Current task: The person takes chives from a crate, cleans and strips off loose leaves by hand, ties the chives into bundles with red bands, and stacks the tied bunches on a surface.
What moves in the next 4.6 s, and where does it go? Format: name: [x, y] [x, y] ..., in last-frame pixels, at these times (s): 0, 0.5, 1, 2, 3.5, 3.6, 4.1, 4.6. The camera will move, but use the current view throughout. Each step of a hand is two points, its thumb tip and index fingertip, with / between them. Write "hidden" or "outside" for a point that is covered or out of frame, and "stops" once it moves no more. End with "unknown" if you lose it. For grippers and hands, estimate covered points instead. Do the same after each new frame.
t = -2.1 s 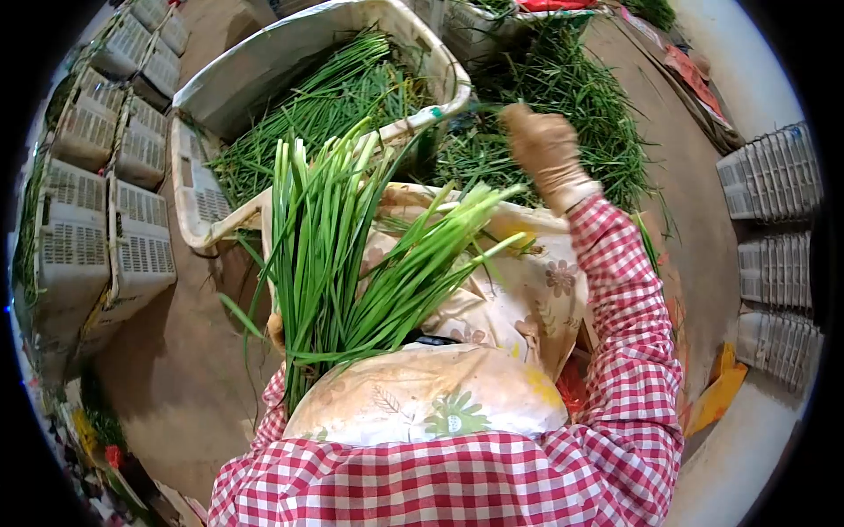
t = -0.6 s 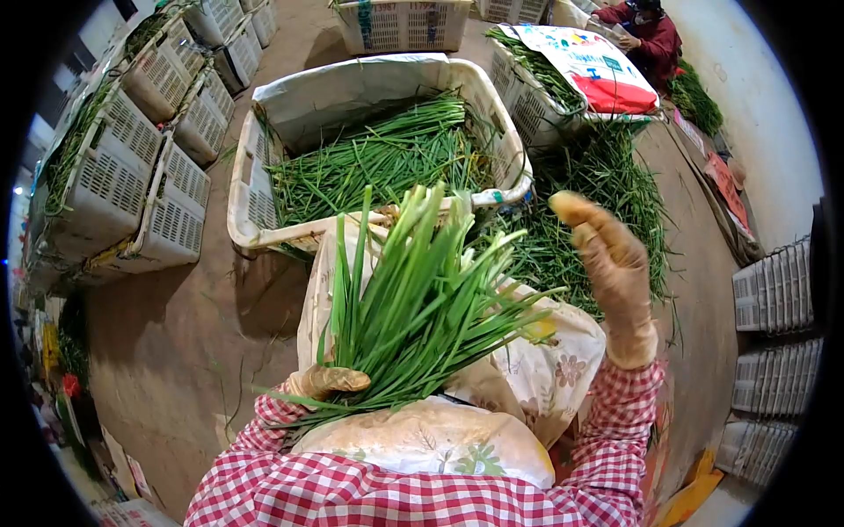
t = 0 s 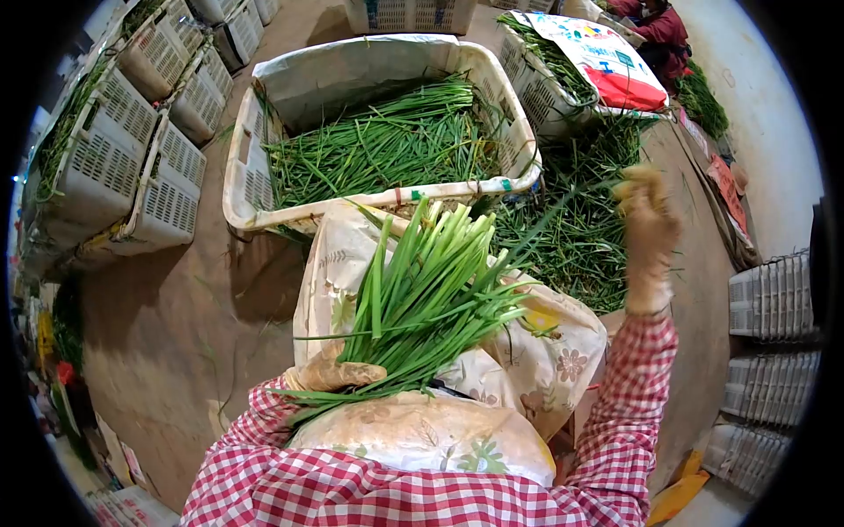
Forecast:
bunch of green chives: [422, 300] [437, 317] [455, 338] [444, 355] [409, 304] [414, 308] [411, 306] [418, 317]
left hand: [372, 377]/[378, 338] [385, 386]/[400, 351] [404, 399]/[417, 346] [401, 399]/[419, 353] [355, 352]/[366, 356] [371, 353]/[390, 354] [341, 362]/[362, 363] [335, 365]/[356, 368]
right hand: [632, 179]/[628, 171] [504, 291]/[502, 273] [576, 236]/[592, 203] [492, 321]/[519, 319] [634, 231]/[634, 220] [527, 300]/[546, 270] [606, 234]/[601, 240] [523, 331]/[513, 312]

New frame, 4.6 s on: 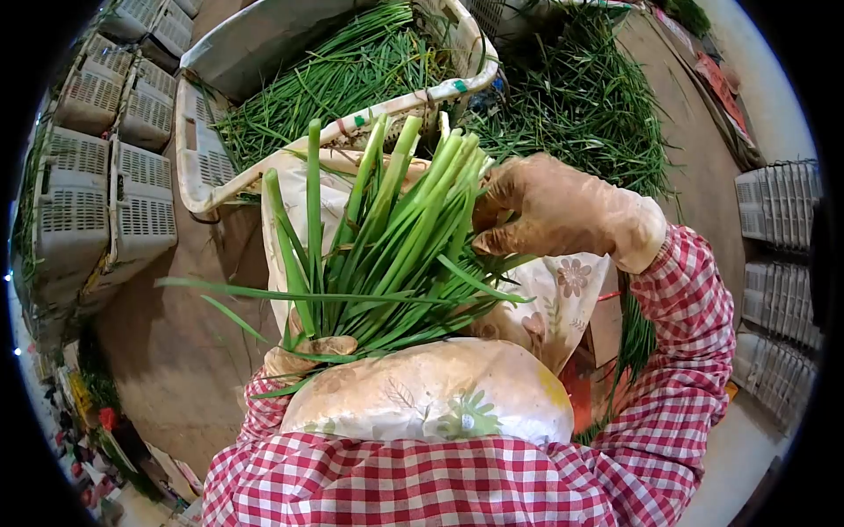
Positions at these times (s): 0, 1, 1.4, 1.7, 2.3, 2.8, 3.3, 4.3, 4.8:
bunch of green chives: [389, 250] [363, 243] [341, 237] [347, 237] [362, 244] [350, 227] [376, 236] [354, 234] [372, 233]
left hand: [310, 323]/[335, 321] [292, 312]/[319, 313] [273, 310]/[297, 293] [281, 305]/[302, 301] [270, 297]/[306, 270] [288, 306]/[310, 286] [338, 339]/[356, 318] [313, 266]/[337, 241] [343, 303]/[348, 252]
right hand: [490, 246]/[477, 224] [444, 161]/[453, 159] [576, 93]/[574, 71] [427, 188]/[443, 157] [475, 154]/[480, 164] [457, 251]/[454, 242] [601, 105]/[605, 101] [369, 236]/[368, 211] [687, 169]/[697, 130]

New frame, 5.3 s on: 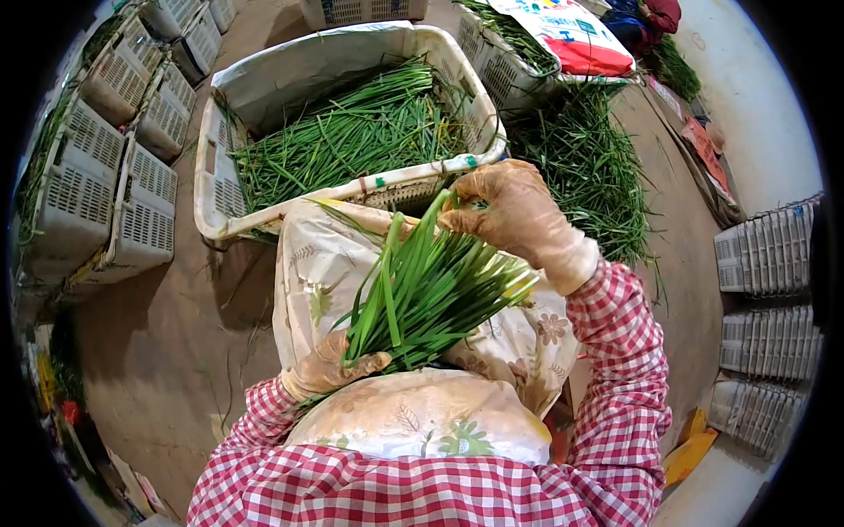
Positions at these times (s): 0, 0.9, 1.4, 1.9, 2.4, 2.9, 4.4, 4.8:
bunch of green chives: [425, 290] [416, 289] [405, 290] [413, 296] [397, 297] [399, 301] [434, 303] [413, 319]
left hand: [384, 361]/[395, 329] [371, 357]/[375, 324] [347, 334]/[363, 308] [359, 364]/[362, 304] [346, 334]/[354, 297] [324, 337]/[355, 317] [380, 367]/[391, 324] [370, 338]/[388, 310]
right hand: [449, 226]/[455, 197] [633, 270]/[606, 281] [523, 177]/[504, 183] [569, 157]/[564, 133] [466, 239]/[473, 237] [600, 242]/[586, 235] [543, 178]/[540, 162] [467, 251]/[466, 251]

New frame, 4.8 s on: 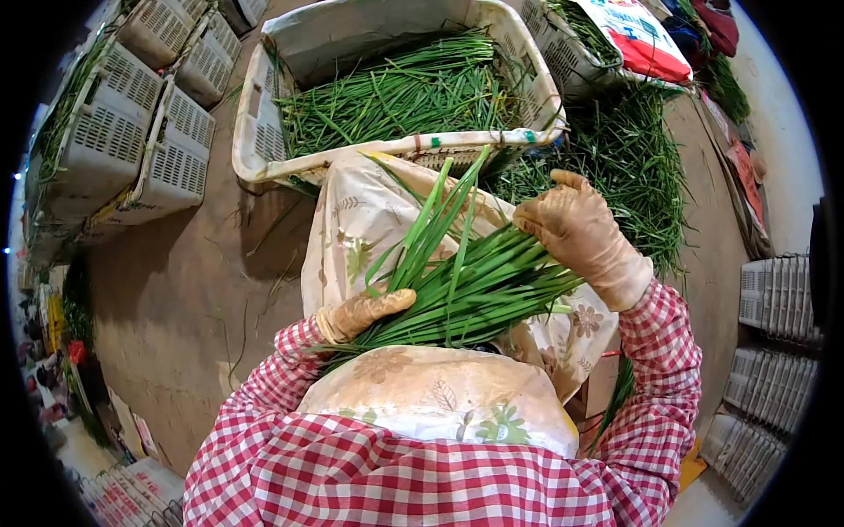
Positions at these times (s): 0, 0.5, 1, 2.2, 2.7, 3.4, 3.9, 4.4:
bunch of green chives: [459, 283] [423, 245] [441, 254] [408, 247] [434, 248] [426, 250] stops
left hand: [411, 297]/[431, 271] [323, 266]/[364, 239] [378, 305]/[390, 251] [334, 266]/[365, 244] [350, 295]/[380, 269] [346, 303]/[376, 274] [363, 291]/[388, 268] [340, 270]/[374, 239]
right hand: [525, 220]/[524, 220] [664, 166]/[671, 153] [510, 351]/[514, 352] [639, 181]/[641, 179] [598, 244]/[617, 206] [594, 214]/[580, 190] [519, 234]/[535, 223] [677, 248]/[667, 228]

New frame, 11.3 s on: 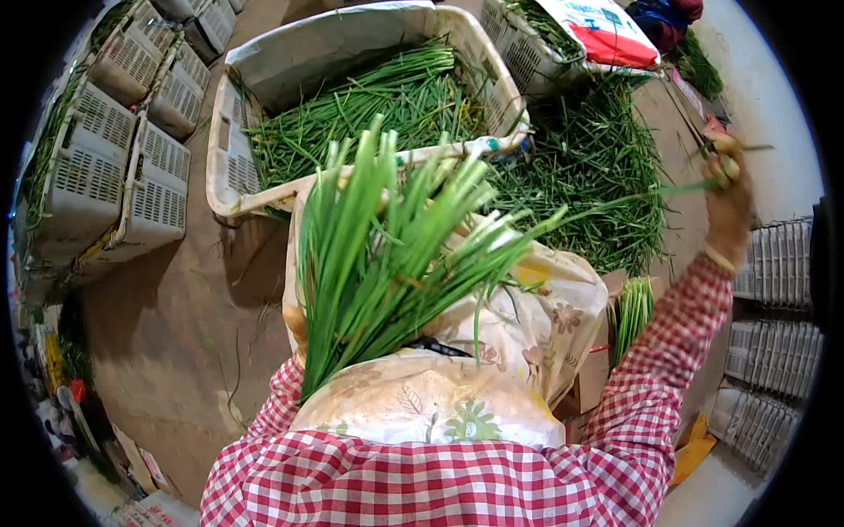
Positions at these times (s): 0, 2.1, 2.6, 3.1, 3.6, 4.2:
right hand: [741, 159]/[730, 144] [571, 204]/[569, 208] [477, 268]/[492, 242] [770, 354]/[756, 359] [497, 200]/[489, 167] [552, 141]/[550, 137]

